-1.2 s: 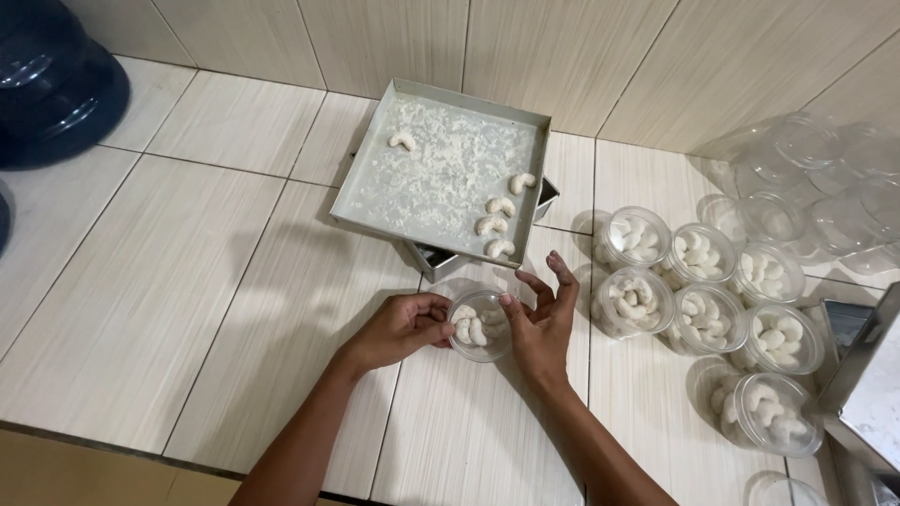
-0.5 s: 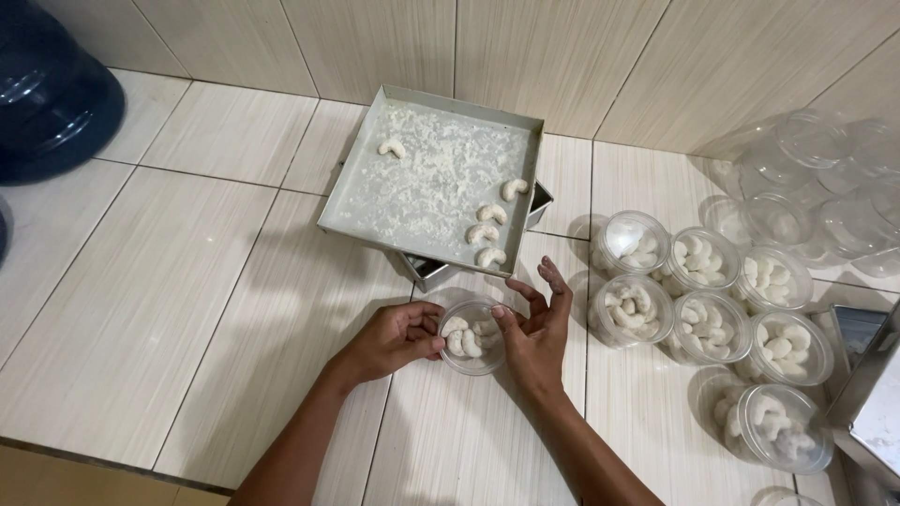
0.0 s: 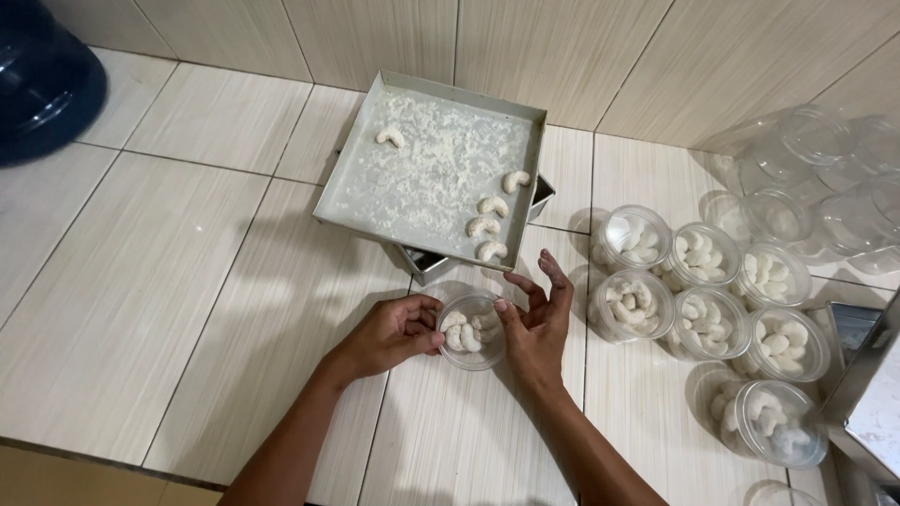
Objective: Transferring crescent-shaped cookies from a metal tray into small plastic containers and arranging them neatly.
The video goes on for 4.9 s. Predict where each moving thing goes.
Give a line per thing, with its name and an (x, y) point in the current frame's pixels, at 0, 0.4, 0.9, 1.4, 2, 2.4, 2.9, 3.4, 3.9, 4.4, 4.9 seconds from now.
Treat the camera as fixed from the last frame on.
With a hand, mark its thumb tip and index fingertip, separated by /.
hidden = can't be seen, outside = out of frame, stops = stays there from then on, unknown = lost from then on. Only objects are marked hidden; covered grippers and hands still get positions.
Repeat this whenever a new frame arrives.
white crescent cookie: (482, 225) (482, 225) (482, 225) (482, 225) (482, 225) (482, 225) (482, 225) (482, 225) (483, 218) (493, 210) hidden
right hand: (498, 300)/(541, 265) (501, 296)/(541, 264) (506, 293)/(542, 265) (509, 292)/(543, 264) (511, 293)/(543, 264) (525, 291)/(547, 264) (521, 247)/(509, 231) (499, 248)/(500, 244) (507, 216)/(496, 206) (501, 224)/(491, 203) (478, 315)/(474, 307)

